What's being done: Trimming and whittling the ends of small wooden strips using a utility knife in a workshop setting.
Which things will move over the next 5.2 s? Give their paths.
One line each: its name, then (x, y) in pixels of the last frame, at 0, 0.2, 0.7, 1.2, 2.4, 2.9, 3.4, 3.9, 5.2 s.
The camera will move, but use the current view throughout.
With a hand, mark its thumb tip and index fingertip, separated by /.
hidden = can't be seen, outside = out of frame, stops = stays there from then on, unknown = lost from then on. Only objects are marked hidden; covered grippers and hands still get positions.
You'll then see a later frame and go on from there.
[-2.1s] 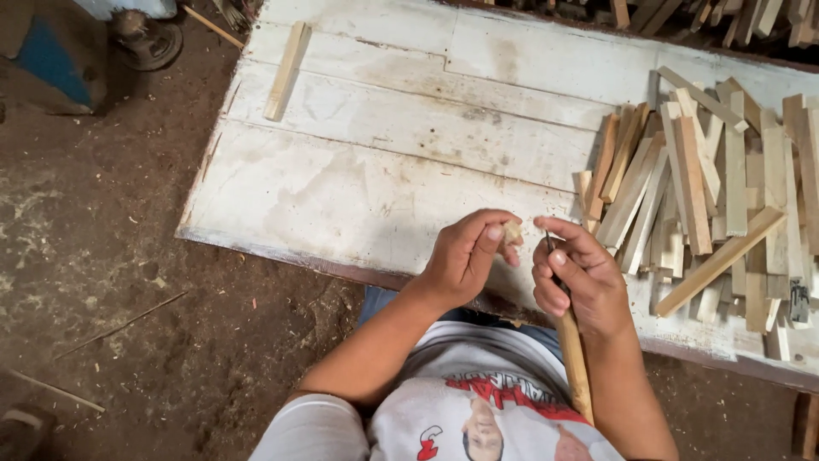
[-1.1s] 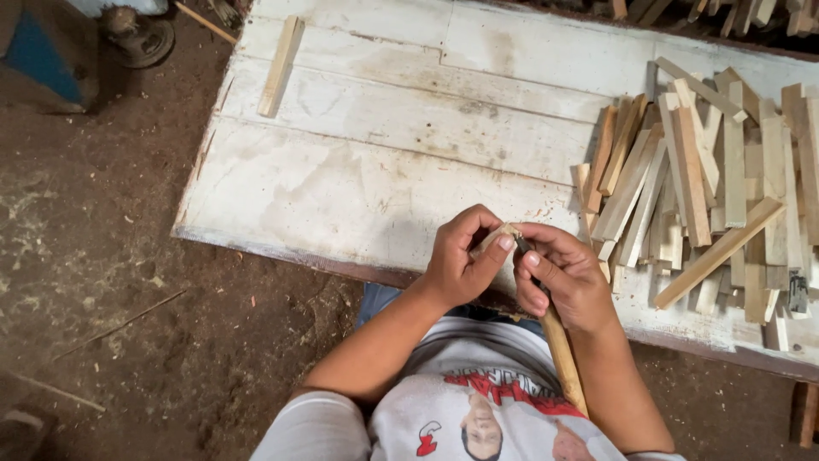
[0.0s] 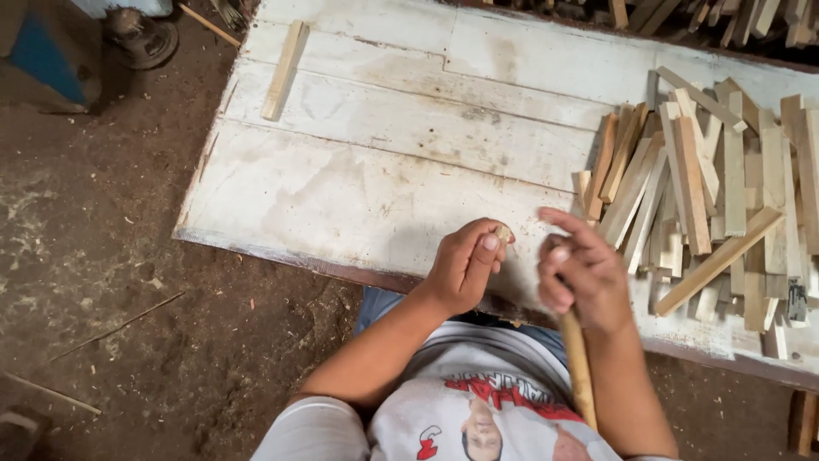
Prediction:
long wooden-handled knife: (571, 333) (548, 331) (562, 327) (561, 319) (555, 327) (550, 327) (550, 327) (565, 326) (573, 322)
pale wooden strip: (500, 237) (502, 234) (505, 244) (470, 265) (501, 228) (504, 231) (508, 235) (521, 244) (528, 246)
left hand: (491, 233)/(508, 248) (492, 229)/(505, 243) (490, 231)/(512, 251) (455, 230)/(484, 255) (504, 242)/(504, 211) (505, 244)/(506, 211) (512, 247)/(513, 217) (517, 250)/(526, 221) (524, 249)/(535, 223)
right hand: (559, 252)/(550, 214) (521, 264)/(512, 221) (541, 249)/(532, 217) (545, 244)/(533, 213) (533, 253)/(534, 215) (522, 250)/(520, 216) (525, 251)/(524, 215) (545, 249)/(541, 225) (557, 241)/(552, 216)

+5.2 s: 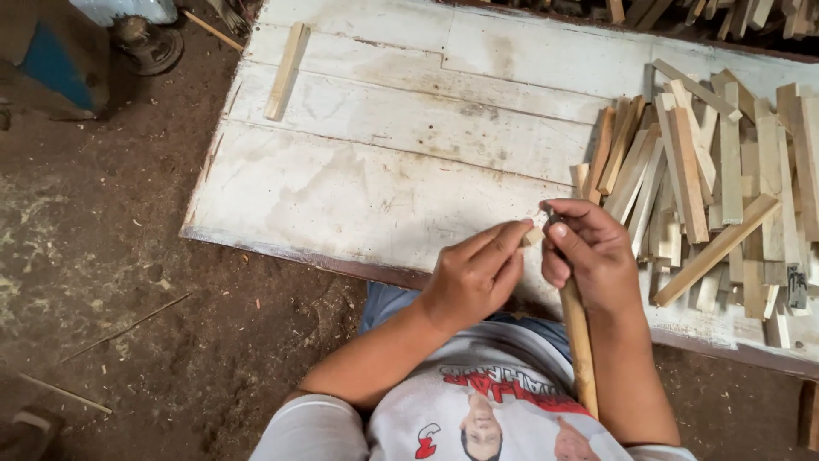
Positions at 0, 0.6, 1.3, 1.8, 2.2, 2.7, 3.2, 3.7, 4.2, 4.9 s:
long wooden-handled knife: (573, 314) (548, 330) (553, 325) (551, 331) (568, 319) (545, 332) (551, 327) (555, 318) (545, 326) (552, 323)
pale wooden strip: (527, 238) (498, 237) (493, 239) (490, 240) (500, 240) (500, 236) (500, 235) (507, 245) (497, 229) (500, 227)
left hand: (523, 242)/(534, 216) (505, 240)/(502, 238) (506, 239)/(498, 238) (507, 236)/(499, 233) (498, 239)/(497, 233) (496, 235)/(498, 231) (500, 237)/(499, 232) (503, 244)/(510, 239) (497, 227)/(503, 235) (504, 229)/(508, 236)
right hand: (557, 234)/(550, 210) (522, 263)/(514, 222) (530, 255)/(520, 226) (526, 257)/(515, 227) (549, 240)/(540, 209) (518, 263)/(509, 225) (527, 253)/(518, 223) (534, 245)/(524, 219) (518, 254)/(510, 219) (531, 249)/(520, 217)

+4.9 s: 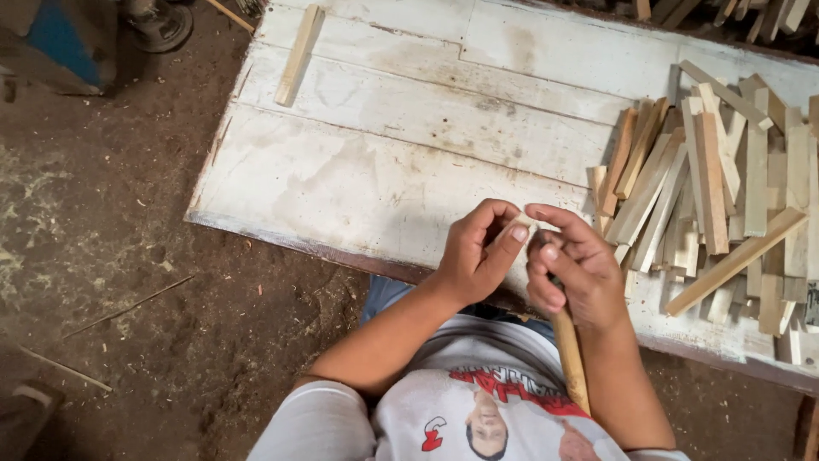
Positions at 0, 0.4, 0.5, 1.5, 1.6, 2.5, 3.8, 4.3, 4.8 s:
long wooden-handled knife: (563, 325) (557, 325) (554, 325) (524, 201) (482, 161) (381, 128) (668, 355) (693, 390) (586, 335)
pale wooden strip: (517, 227) (511, 225) (513, 224) (438, 165) (391, 112) (321, 51) (316, 56) stops
orange-tan wooden strip: (712, 182) (712, 182) (712, 182) (712, 182) (712, 182) (712, 182) (712, 182) (671, 196) (524, 225)
left hand: (518, 227)/(521, 235) (516, 225)/(517, 235) (515, 223)/(515, 234) (424, 214)/(425, 196) (389, 168)/(389, 161) (320, 94)/(308, 89) (652, 200)/(674, 185) (693, 214)/(698, 174) (536, 236)/(534, 217)
right hand: (544, 249)/(535, 215) (539, 250)/(529, 214) (537, 251)/(528, 213) (458, 111)/(464, 75) (409, 75)/(417, 46) (335, 38)/(345, 21) (695, 270)/(674, 243) (733, 303)/(723, 274) (569, 265)/(565, 224)

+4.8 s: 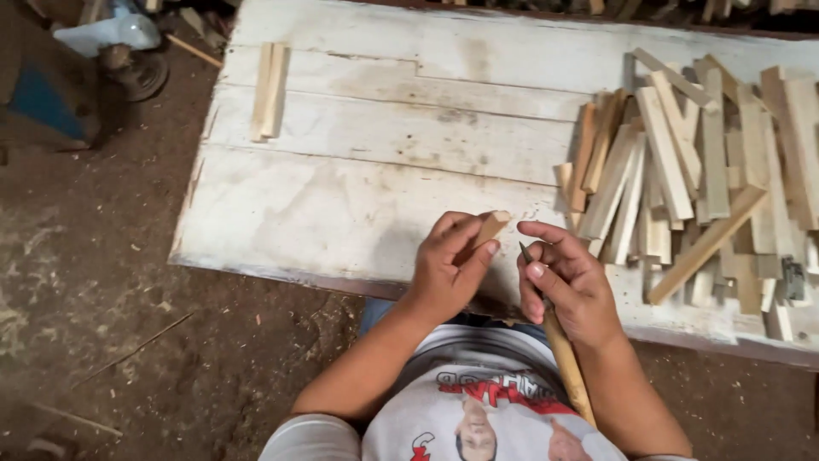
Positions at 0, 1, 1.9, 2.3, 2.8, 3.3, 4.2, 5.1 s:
long wooden-handled knife: (555, 336) (554, 339) (555, 332) (561, 332) (536, 342) (541, 340) (549, 334) (536, 337)
orange-tan wooden strip: (486, 232) (508, 240) (507, 239) (484, 242) (485, 249) (488, 247) (483, 230) (486, 246)
left hand: (497, 241)/(493, 223) (502, 250)/(506, 222) (498, 246)/(504, 221) (483, 244)/(491, 233) (490, 252)/(482, 254) (493, 256)/(485, 261) (481, 232)/(497, 236) (484, 248)/(483, 254)
right hand: (532, 267)/(525, 226) (529, 266)/(523, 229) (529, 259)/(520, 229) (542, 258)/(528, 225) (506, 276)/(493, 239) (517, 268)/(504, 241) (530, 262)/(516, 224) (506, 273)/(494, 237)

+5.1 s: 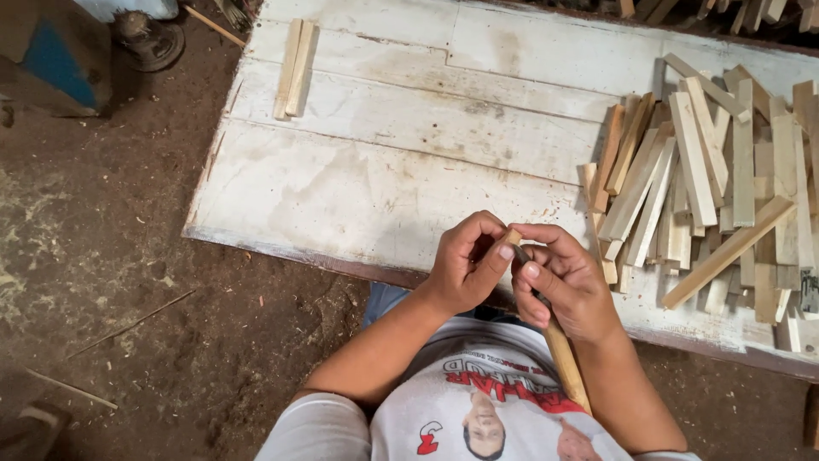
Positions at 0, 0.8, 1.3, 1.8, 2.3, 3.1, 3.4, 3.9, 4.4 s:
long wooden-handled knife: (554, 333) (551, 329) (553, 324) (549, 327) (552, 324) (551, 327) (555, 320) (567, 321) (571, 323)
orange-tan wooden strip: (507, 241) (502, 240) (500, 228) (497, 234) (499, 231) (508, 232) (505, 229) (468, 245) (484, 217)
left hand: (508, 242)/(505, 248) (505, 243)/(501, 247) (483, 223)/(503, 236) (504, 233)/(501, 250) (501, 230)/(501, 244) (495, 232)/(508, 241) (492, 224)/(506, 238) (404, 187)/(444, 208) (414, 189)/(436, 187)
right hand: (528, 268)/(518, 231) (526, 264)/(515, 231) (528, 255)/(515, 218) (522, 259)/(511, 229) (528, 250)/(516, 223) (526, 260)/(517, 224) (529, 251)/(517, 224) (552, 237)/(544, 202) (536, 250)/(540, 208)

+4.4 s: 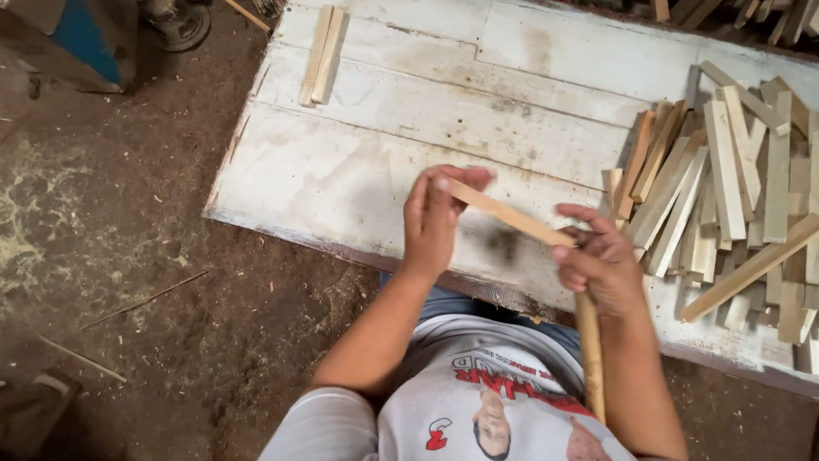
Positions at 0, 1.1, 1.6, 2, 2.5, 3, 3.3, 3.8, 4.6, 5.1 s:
long wooden-handled knife: (587, 327) (575, 330) (580, 328) (592, 324) (564, 332) (578, 326) (571, 331) (568, 329) stops
orange-tan wooden strip: (507, 214) (539, 225) (531, 224) (533, 232) (518, 230) (536, 246) (519, 235) (523, 223) (518, 228) (521, 230)
left hand: (438, 182)/(461, 181) (539, 234)/(546, 206) (538, 233)/(543, 207) (540, 238)/(543, 229) (527, 234)/(519, 240) (543, 251)/(532, 253) (528, 239)/(522, 241) (507, 219)/(525, 214) (516, 233)/(512, 227) (522, 234)/(515, 226)
right hand: (556, 251)/(562, 208) (552, 257)/(557, 213) (558, 248)/(556, 207) (581, 237)/(578, 207) (539, 259)/(532, 219) (561, 246)/(552, 215) (550, 255)/(542, 222) (543, 254)/(536, 209) (538, 251)/(529, 221) (540, 255)/(534, 223)

